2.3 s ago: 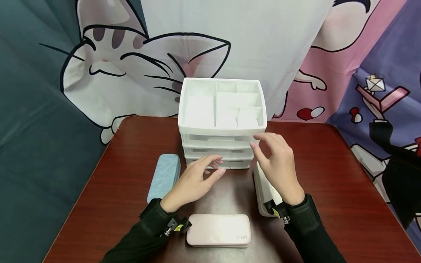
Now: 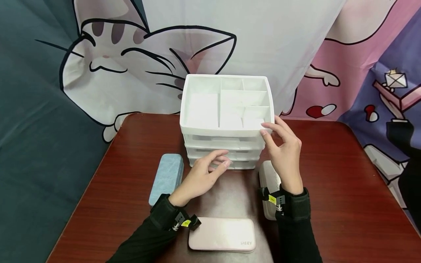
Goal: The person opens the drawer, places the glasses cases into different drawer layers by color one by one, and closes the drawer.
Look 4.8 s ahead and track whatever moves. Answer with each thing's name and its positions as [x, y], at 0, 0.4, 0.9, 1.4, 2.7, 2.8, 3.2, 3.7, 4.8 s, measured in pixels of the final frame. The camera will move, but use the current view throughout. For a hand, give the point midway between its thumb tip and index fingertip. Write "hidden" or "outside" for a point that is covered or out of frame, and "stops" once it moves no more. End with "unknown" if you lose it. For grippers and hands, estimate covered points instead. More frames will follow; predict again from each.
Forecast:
left hand: [224, 158] [222, 155] [219, 152] [217, 147] [220, 143] [220, 143] [220, 144] [220, 145] [219, 147]

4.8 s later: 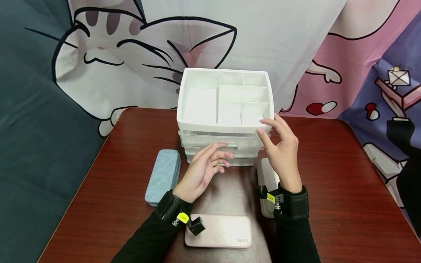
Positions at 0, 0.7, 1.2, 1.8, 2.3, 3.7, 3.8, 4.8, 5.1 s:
clear plastic drawer: [221, 139] [221, 140] [221, 141] [221, 142] [221, 143] [221, 145] stops
left hand: [218, 144] [217, 146] [217, 148] [218, 150] [217, 152] [217, 157] [217, 157] [216, 161] [216, 162]

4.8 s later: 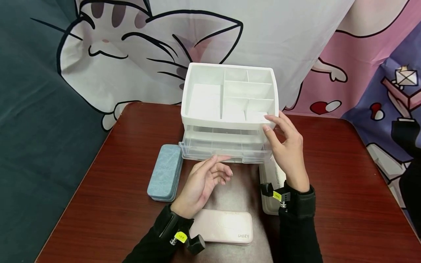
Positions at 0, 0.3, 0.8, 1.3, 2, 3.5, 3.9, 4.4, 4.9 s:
clear plastic drawer: [226, 143] [226, 144] [227, 146] [227, 147] [228, 150] [228, 153] stops
left hand: [219, 157] [219, 158] [219, 160] [219, 164] [218, 170] [218, 177] [217, 178] [218, 179] [219, 182]

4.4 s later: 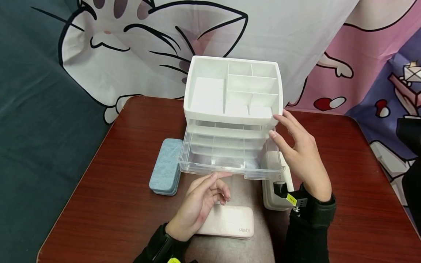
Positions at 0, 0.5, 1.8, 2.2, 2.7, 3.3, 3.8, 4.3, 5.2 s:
left hand: [220, 174] [221, 177] [210, 180] [193, 178] [178, 175] [211, 203] [217, 220] [220, 223] [221, 224]

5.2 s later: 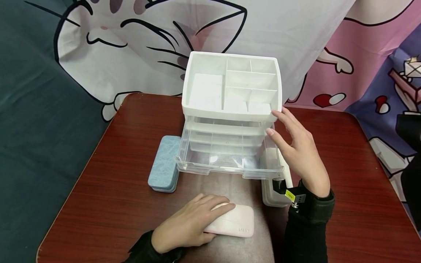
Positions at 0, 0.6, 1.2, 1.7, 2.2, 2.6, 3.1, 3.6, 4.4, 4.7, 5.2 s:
pink glasses case: [221, 218] [226, 222] [231, 216] [232, 207] [230, 196] [232, 186] [227, 162] [228, 150] [231, 143] stops
left hand: [219, 221] [221, 224] [225, 218] [225, 207] [222, 198] [226, 186] [223, 163] [219, 154] [226, 146] [225, 144] [225, 143]

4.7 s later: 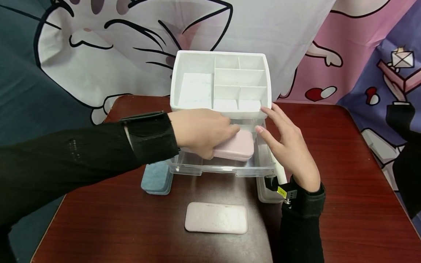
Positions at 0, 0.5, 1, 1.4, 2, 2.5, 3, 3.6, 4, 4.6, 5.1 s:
pink glasses case: [220, 143] [221, 140] [222, 137] [223, 135] [223, 132] [224, 130] stops
left hand: [215, 144] [215, 143] [216, 141] [216, 137] [216, 137] [216, 135] [217, 134] [219, 136] [218, 135] [217, 137] [210, 137]

